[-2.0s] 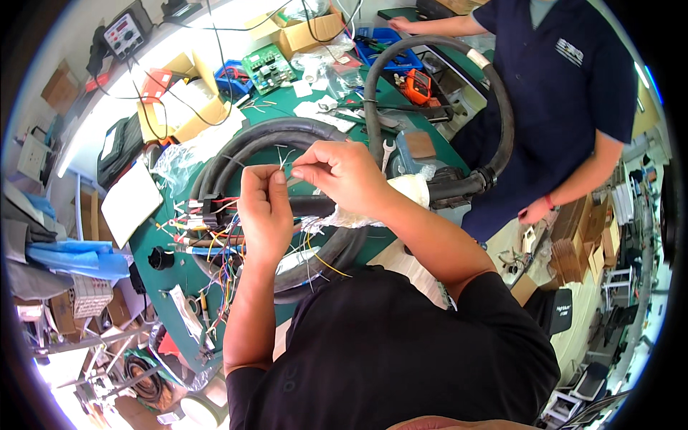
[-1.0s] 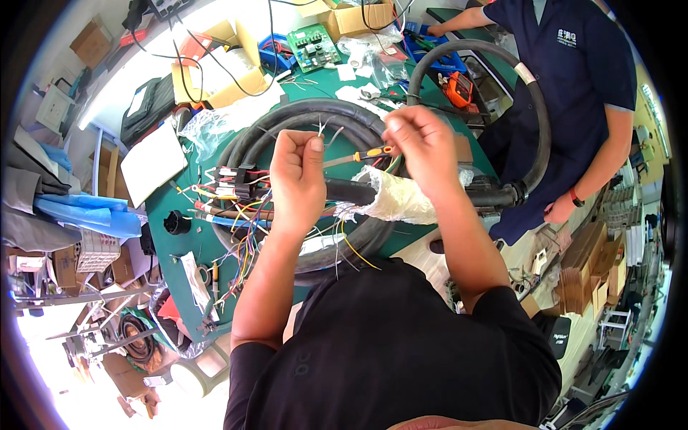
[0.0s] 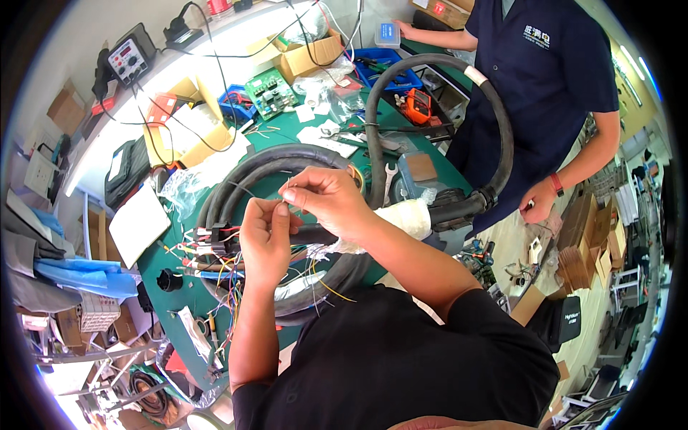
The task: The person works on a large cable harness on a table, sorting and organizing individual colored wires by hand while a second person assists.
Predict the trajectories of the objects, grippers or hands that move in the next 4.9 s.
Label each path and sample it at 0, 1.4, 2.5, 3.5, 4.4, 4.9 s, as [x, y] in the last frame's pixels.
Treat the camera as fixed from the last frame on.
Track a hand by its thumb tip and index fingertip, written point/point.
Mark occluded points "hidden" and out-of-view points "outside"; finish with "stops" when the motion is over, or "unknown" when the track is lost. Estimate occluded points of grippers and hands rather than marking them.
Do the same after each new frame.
pair of thin white wires: [285, 198] [283, 200] [249, 192] [270, 188] [276, 172] [275, 170]
left hand: [284, 204]/[283, 211] [280, 207]/[281, 208] [245, 201]/[245, 205] [261, 193]/[266, 189] [267, 179]/[274, 169] [267, 179]/[275, 169]
right hand: [287, 195]/[282, 192] [286, 194]/[281, 196] [286, 193]/[277, 191] [285, 188]/[281, 184] [282, 173]/[279, 176] [282, 174]/[280, 179]

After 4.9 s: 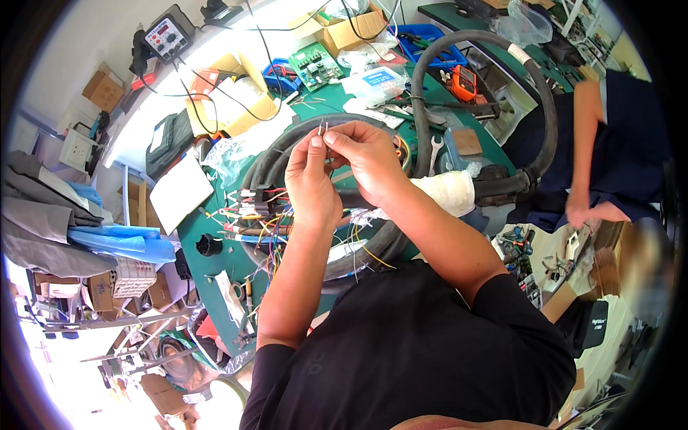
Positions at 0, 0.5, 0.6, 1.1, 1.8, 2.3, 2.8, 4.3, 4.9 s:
pair of thin white wires: [323, 131] [327, 134] [329, 136] [320, 139] [321, 142] [302, 150] [318, 147] [297, 147] [290, 140]
left hand: [314, 139]/[322, 130] [318, 140]/[326, 134] [319, 143]/[326, 136] [311, 146]/[322, 139] [305, 147]/[310, 144] [288, 156]/[295, 155] [305, 151]/[313, 153] [278, 80]/[293, 82] [259, 94]/[272, 84]
right hand: [329, 135]/[327, 139] [335, 137]/[332, 142] [335, 140]/[332, 144] [328, 149]/[327, 152] [333, 149]/[333, 146] [320, 152]/[320, 144] [324, 147]/[326, 144] [308, 160]/[303, 146] [293, 146]/[288, 153]

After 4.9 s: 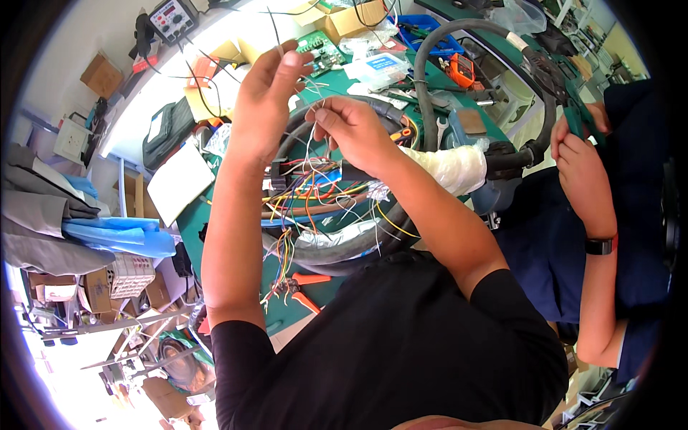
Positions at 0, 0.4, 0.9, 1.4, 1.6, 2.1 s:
pair of thin white wires: [315, 105] [318, 116] [352, 118] [334, 111] [313, 103] hidden
left hand: [292, 55]/[297, 50] [315, 160]/[313, 153] [329, 122]/[337, 127] [313, 127]/[315, 123] [316, 133]/[307, 117] [258, 202]/[252, 185]
right hand: [317, 113]/[309, 122] [322, 114]/[312, 121] [367, 202]/[368, 201] [294, 192]/[275, 178] [287, 170]/[263, 160] [237, 154]/[239, 144]

